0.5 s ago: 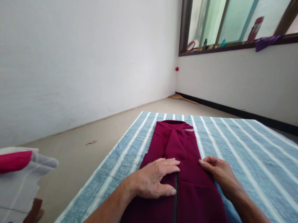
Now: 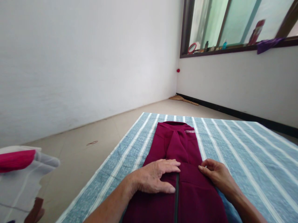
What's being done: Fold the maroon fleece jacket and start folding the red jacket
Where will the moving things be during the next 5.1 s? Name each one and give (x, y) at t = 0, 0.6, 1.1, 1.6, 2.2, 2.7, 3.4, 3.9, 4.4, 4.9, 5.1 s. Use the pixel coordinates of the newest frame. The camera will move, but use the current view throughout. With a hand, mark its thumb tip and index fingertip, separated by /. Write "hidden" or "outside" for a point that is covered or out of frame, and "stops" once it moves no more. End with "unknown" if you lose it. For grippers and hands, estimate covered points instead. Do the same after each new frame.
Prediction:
maroon fleece jacket: (177, 164) (177, 164) (176, 162) (175, 162) (175, 164) (176, 163) (176, 163) (176, 163) (182, 151) (176, 143) (176, 143)
left hand: (177, 199)/(184, 172) (178, 199)/(184, 172) (177, 200)/(184, 172) (171, 188)/(180, 169) (132, 183)/(153, 169) (142, 172)/(158, 167) (145, 170)/(159, 164) (149, 170)/(158, 165) (151, 155)/(153, 154) (158, 141)/(159, 148) (159, 141)/(158, 147)
right hand: (198, 166)/(201, 172) (199, 166)/(201, 172) (195, 170)/(190, 167) (185, 179)/(177, 173) (223, 199)/(204, 184) (213, 192)/(196, 181) (208, 190)/(196, 176) (211, 179)/(201, 172) unknown

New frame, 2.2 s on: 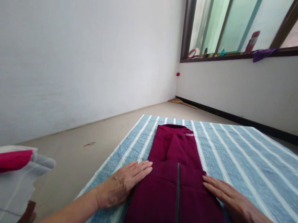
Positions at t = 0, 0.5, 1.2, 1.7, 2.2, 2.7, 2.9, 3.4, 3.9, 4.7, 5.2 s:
maroon fleece jacket: (176, 166) (177, 165) (177, 166) (177, 166) (183, 155) (176, 147) stops
left hand: (133, 185)/(154, 171) (143, 175)/(158, 170) (146, 172)/(160, 167) (150, 172)/(159, 168) (152, 157)/(154, 156) (159, 144)/(159, 151) (160, 144)/(159, 150) (166, 138)/(164, 131) (175, 131)/(174, 134) (164, 127)/(162, 128) (165, 127)/(162, 128)
right hand: (222, 203)/(204, 187) (212, 196)/(196, 184) (208, 193)/(196, 179) (210, 182)/(200, 175) unknown

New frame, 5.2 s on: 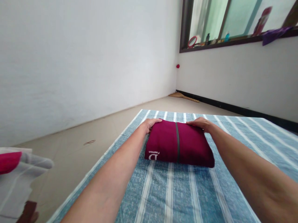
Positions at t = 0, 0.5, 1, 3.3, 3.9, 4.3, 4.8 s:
maroon fleece jacket: (178, 142) (178, 143) (188, 131) (193, 221) outside (189, 215) (192, 216)
left hand: (164, 121)/(161, 123) (165, 122)/(163, 122) (152, 141)/(155, 113) (169, 187)/(170, 177) (169, 185)/(171, 176) (165, 187)/(156, 163) outside/(173, 178)
right hand: (186, 123)/(192, 126) (190, 126)/(192, 125) (223, 141)/(211, 119) (221, 178)/(211, 180) (171, 168)/(165, 163) (174, 165)/(169, 161) (177, 168)/(169, 168)

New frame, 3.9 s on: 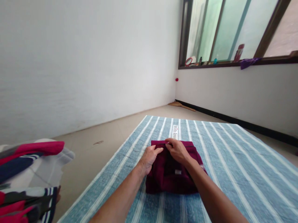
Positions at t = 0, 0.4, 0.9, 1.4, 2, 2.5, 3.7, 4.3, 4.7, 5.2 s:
left hand: (165, 150)/(166, 148) (163, 153)/(158, 143) (175, 173)/(167, 152) (162, 157)/(168, 152) (164, 151)/(166, 151) (164, 151)/(168, 149) (169, 151)/(176, 149) (180, 149)/(188, 148) (179, 150)/(186, 148) (182, 150)/(181, 150)
right hand: (167, 144)/(163, 143) (168, 144)/(165, 143) (169, 145)/(166, 145) (168, 161)/(167, 162) (162, 182)/(160, 165) (163, 181)/(161, 162) (175, 179)/(168, 173) (191, 175)/(196, 166) (195, 174)/(193, 174) (197, 176)/(194, 179)

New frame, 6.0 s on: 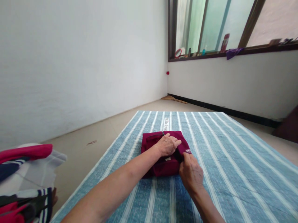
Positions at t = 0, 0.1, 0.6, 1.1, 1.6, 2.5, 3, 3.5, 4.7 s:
left hand: (176, 147)/(178, 146) (177, 148)/(178, 147) (177, 147)/(180, 145) (154, 175)/(158, 173) (152, 168)/(153, 170) (157, 167)/(156, 170) (158, 170)/(157, 175) (159, 172)/(156, 176) (155, 148)/(158, 140)
right hand: (186, 161)/(182, 159) (186, 161)/(182, 158) (184, 161)/(182, 157) (176, 176)/(170, 169) (175, 170)/(172, 167) (176, 167)/(175, 170) (176, 170)/(176, 172) (177, 173)/(172, 168) unknown

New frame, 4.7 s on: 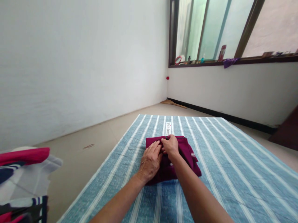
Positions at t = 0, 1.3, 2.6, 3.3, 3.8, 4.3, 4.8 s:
left hand: (161, 153)/(163, 145) (165, 162)/(166, 149) (167, 146)/(170, 141) (174, 142)/(176, 142) (176, 143)/(179, 145) (176, 146)/(178, 148) (180, 143)/(179, 146)

